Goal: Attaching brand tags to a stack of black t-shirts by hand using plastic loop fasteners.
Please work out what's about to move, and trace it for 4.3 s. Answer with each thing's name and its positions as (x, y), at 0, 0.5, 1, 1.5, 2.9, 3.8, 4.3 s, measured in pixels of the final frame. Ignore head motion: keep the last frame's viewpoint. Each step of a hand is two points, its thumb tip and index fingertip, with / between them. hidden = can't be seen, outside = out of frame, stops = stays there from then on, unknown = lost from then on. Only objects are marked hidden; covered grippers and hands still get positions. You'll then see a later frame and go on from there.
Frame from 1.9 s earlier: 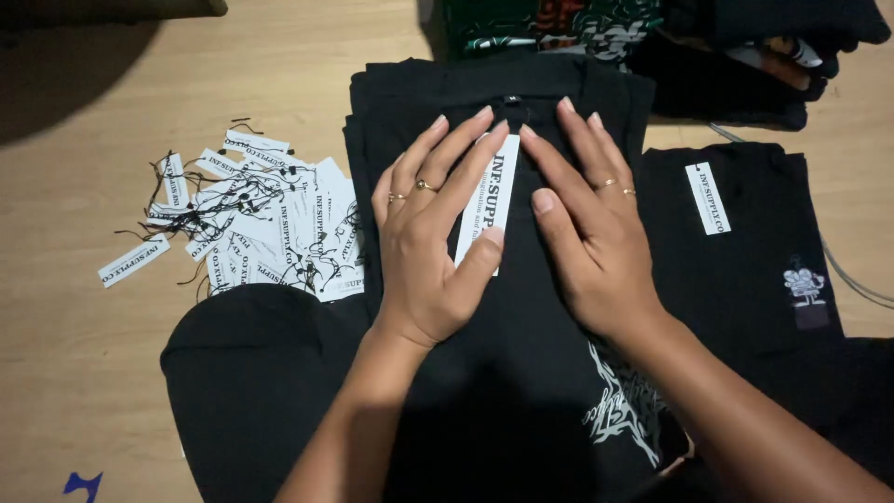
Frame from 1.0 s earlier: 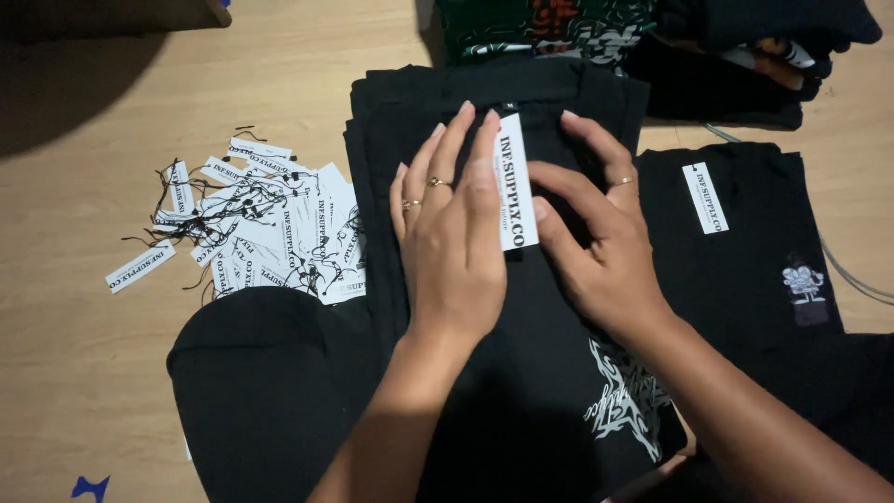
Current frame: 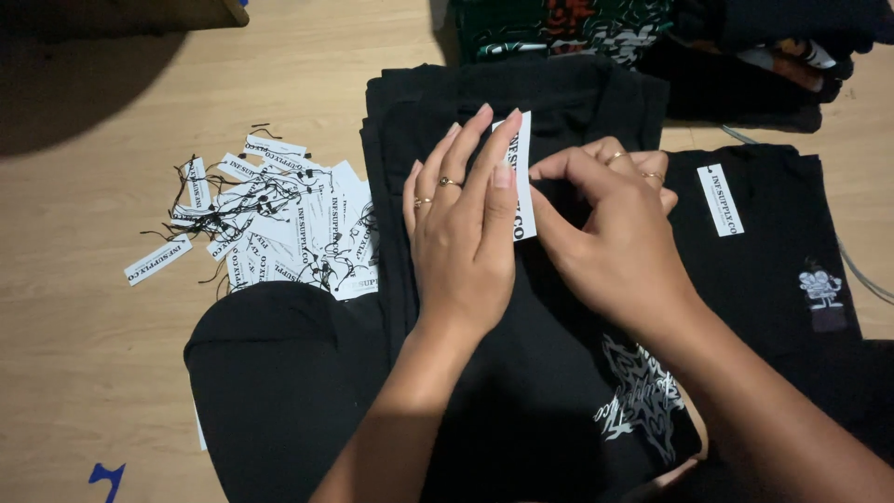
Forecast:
left hand: (502, 176)/(518, 122) (508, 179)/(516, 123) (489, 171)/(511, 123) (450, 149)/(508, 117) (508, 177)/(504, 113) (451, 159)/(449, 96) (424, 178)/(391, 121)
right hand: (522, 189)/(525, 180) (536, 168)/(526, 180) (544, 181)/(523, 169) (523, 207)/(516, 192) (559, 176)/(576, 130) (593, 145)/(607, 88) (618, 201)/(629, 145)

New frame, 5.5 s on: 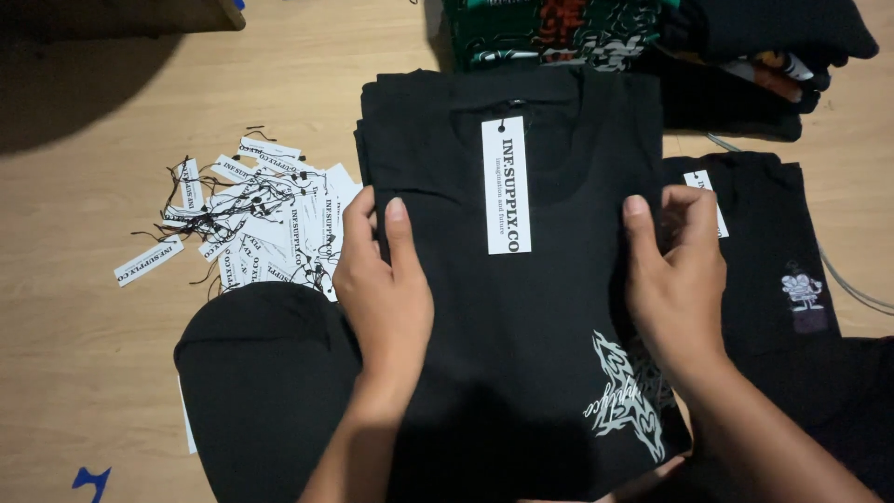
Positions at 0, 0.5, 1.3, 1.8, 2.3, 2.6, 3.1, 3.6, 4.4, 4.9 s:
black t-shirt with white star graphic: (522, 305) (521, 303) (580, 274) (726, 285) (708, 273) (695, 276) (672, 276) (678, 249) (717, 252) (717, 252)
white brand hang tag: (506, 184) (508, 186) (574, 155) (745, 189) (716, 192) (703, 204) (678, 206) (691, 186) stops
left hand: (389, 203)/(372, 188) (416, 227)/(402, 178) (459, 182)/(473, 138) (662, 234)/(687, 170) (646, 227)/(664, 185) (661, 250)/(662, 206) (640, 258)/(623, 213) (706, 274)/(667, 215) (673, 128)/(671, 81) (512, 129)/(505, 80)
right hand: (645, 197)/(659, 201) (643, 211)/(641, 199) (722, 187)/(710, 169) (870, 221)/(861, 216) (835, 201)/(821, 195) (806, 216)/(812, 204) (765, 237)/(769, 236) (692, 279)/(719, 208) (703, 178)/(694, 141) (537, 151)/(511, 100)

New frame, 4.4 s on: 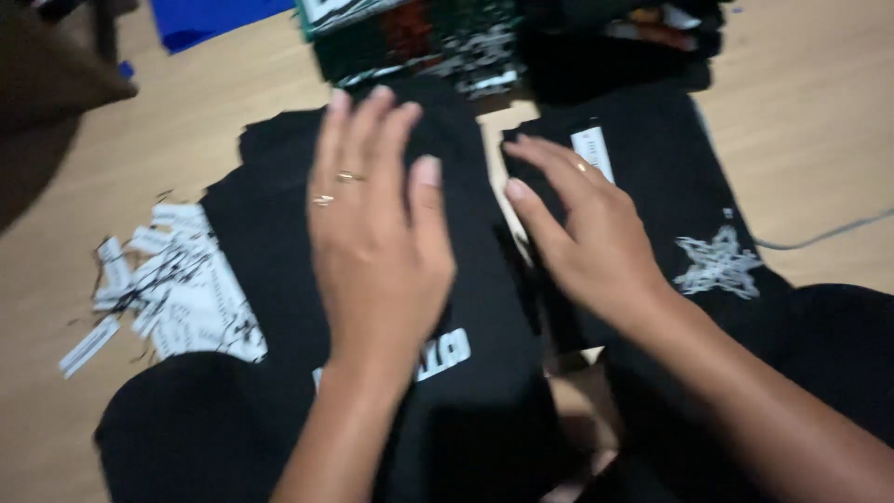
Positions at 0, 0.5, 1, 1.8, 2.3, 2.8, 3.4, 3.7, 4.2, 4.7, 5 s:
white brand hang tag: hidden hidden hidden hidden hidden hidden hidden (220, 311) (142, 308) (196, 308) (182, 314)
left hand: (421, 163)/(413, 111) (301, 178)/(285, 126) (297, 190)/(293, 152) (256, 218)/(261, 212) (254, 219)/(257, 218) (244, 318)/(233, 296) (259, 303)/(244, 308) (200, 280)/(206, 287) (129, 249)/(126, 282) (289, 180)/(300, 206) (254, 189)/(272, 191)
right hand: (513, 189)/(506, 147) (296, 210)/(281, 151) (317, 217)/(285, 165) (291, 193)/(301, 200) (304, 197)/(309, 199) (307, 197)/(311, 199) (304, 198)/(312, 199) (305, 198)/(311, 198) (298, 207)/(302, 206) (293, 212)/(272, 149) (272, 212)/(279, 183)

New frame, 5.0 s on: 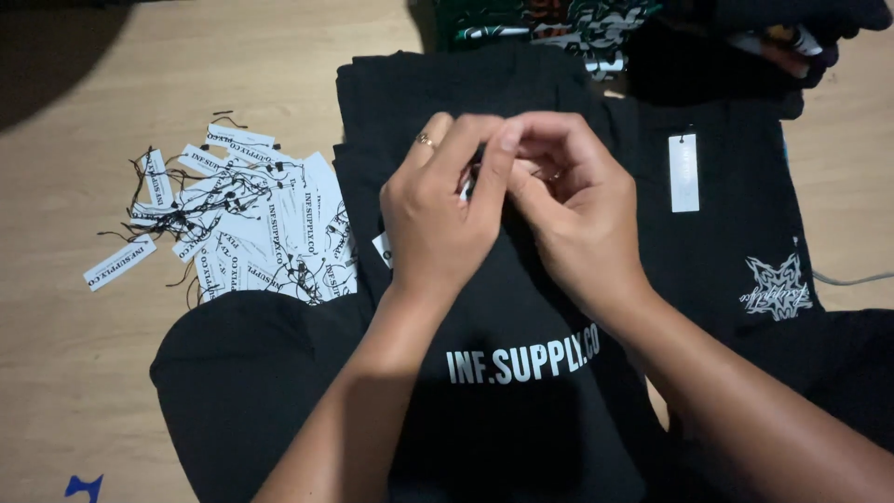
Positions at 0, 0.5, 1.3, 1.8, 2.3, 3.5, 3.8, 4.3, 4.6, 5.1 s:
white brand hang tag: (386, 247) (454, 241) (408, 244) (421, 225) (391, 246) (351, 268) hidden hidden hidden hidden
left hand: (507, 132)/(508, 138) (470, 134)/(472, 153) (444, 161)/(433, 203) (298, 2)/(349, 63) (375, 103)/(388, 120) (474, 138)/(473, 139) (464, 139)/(458, 147) (473, 142)/(473, 145) (472, 152)/(471, 155) (475, 146)/(475, 152)
right hand: (500, 160)/(505, 130) (486, 168)/(492, 175) (456, 202)/(467, 203) (458, 211)/(469, 218) (483, 206)/(475, 172) (498, 145)/(494, 143) (494, 151)/(487, 137) (499, 147)/(489, 146) stops

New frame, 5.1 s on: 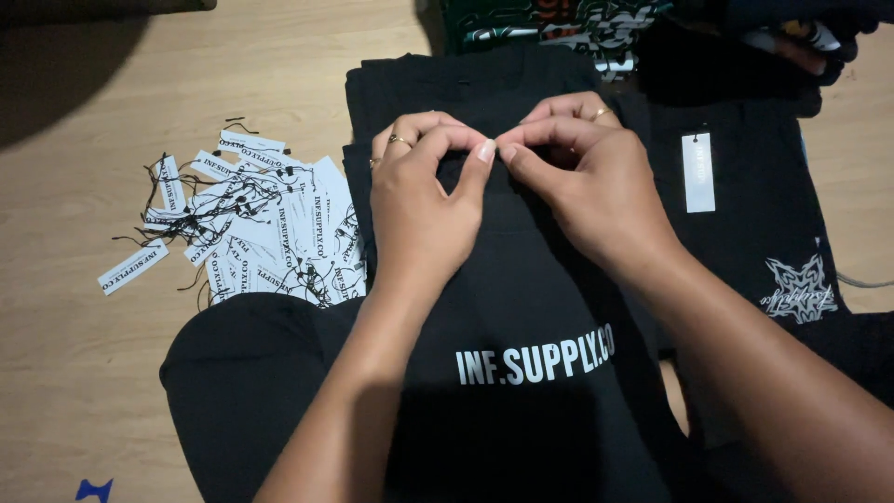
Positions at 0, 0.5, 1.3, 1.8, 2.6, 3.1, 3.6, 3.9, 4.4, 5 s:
right hand: (507, 150)/(497, 145) (510, 149)/(508, 146) (508, 150)/(510, 150) (508, 150)/(504, 148) (511, 147)/(509, 151) (508, 151)/(501, 141) (511, 147)/(504, 145) (511, 147)/(510, 146) (511, 153)/(510, 143) (512, 148)/(516, 148)

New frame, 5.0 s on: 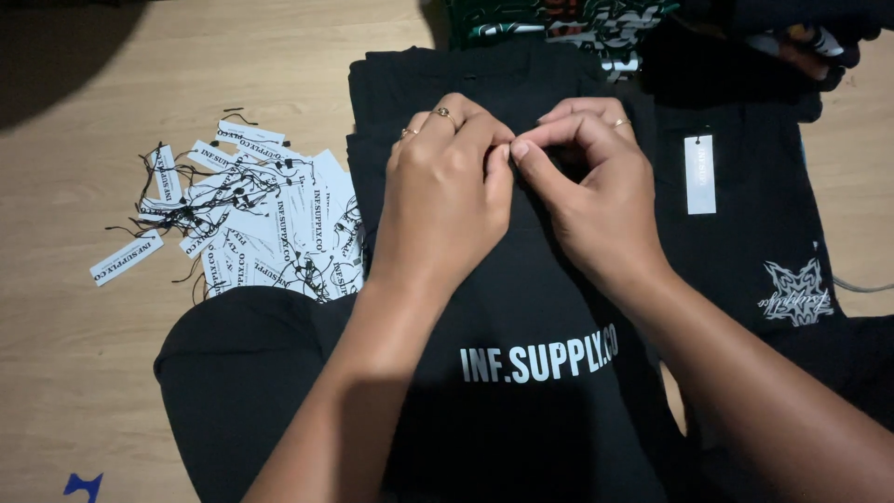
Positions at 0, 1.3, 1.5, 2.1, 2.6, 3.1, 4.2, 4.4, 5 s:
white brand hang tag: hidden hidden hidden hidden hidden hidden (491, 230) (501, 232) (510, 234)
left hand: (500, 153)/(503, 148) (494, 149)/(499, 144) (498, 147)/(503, 141) (497, 156)/(499, 148) (510, 136)/(505, 140) (470, 168)/(441, 165) (509, 166)/(490, 146) (523, 178)/(491, 162) (552, 195)/(523, 157)
right hand: (520, 145)/(524, 145) (523, 142)/(524, 144) (518, 150)/(519, 138) (525, 140)/(529, 142) (545, 123)/(548, 122) (567, 120)/(568, 126) (579, 221)/(576, 230) (564, 227)/(569, 230) (569, 231)/(570, 217)

